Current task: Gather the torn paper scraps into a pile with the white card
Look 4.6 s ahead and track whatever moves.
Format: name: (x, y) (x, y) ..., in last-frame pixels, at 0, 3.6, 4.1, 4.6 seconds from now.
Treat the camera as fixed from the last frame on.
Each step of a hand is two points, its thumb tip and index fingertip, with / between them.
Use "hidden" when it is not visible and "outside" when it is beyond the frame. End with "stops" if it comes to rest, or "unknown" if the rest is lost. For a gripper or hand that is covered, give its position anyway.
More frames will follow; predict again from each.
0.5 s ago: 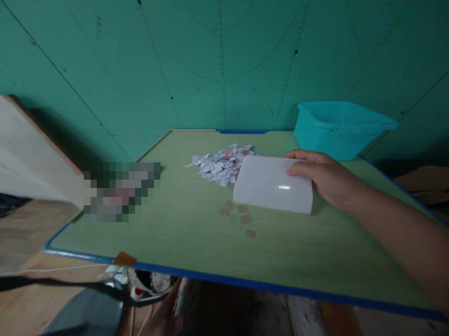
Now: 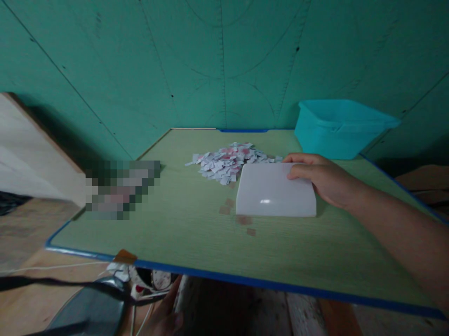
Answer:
white glossy card: (276, 190) (235, 237) (234, 239) (258, 178)
small bunch of pink paper scraps: (239, 216) hidden hidden (227, 208)
stained white waste bin: (249, 311) hidden (244, 322) hidden
right hand: (286, 175)/(282, 171) (254, 227)/(244, 218) (255, 230)/(244, 222) (274, 174)/(268, 165)

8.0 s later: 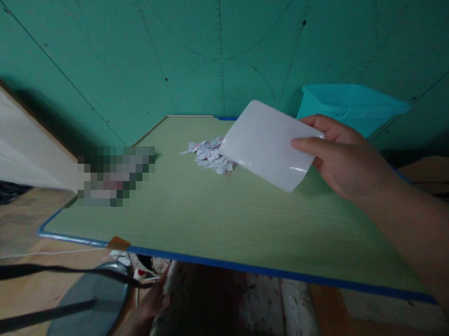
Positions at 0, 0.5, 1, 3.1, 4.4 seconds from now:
white glossy card: (271, 146) (269, 170) (266, 164) (231, 219) (229, 224)
stained white waste bin: hidden (240, 296) (243, 295) (225, 305) (226, 316)
right hand: (292, 143)/(286, 132) (283, 159)/(277, 155) (281, 157)/(275, 152) (246, 204)/(240, 200) (244, 209)/(237, 202)

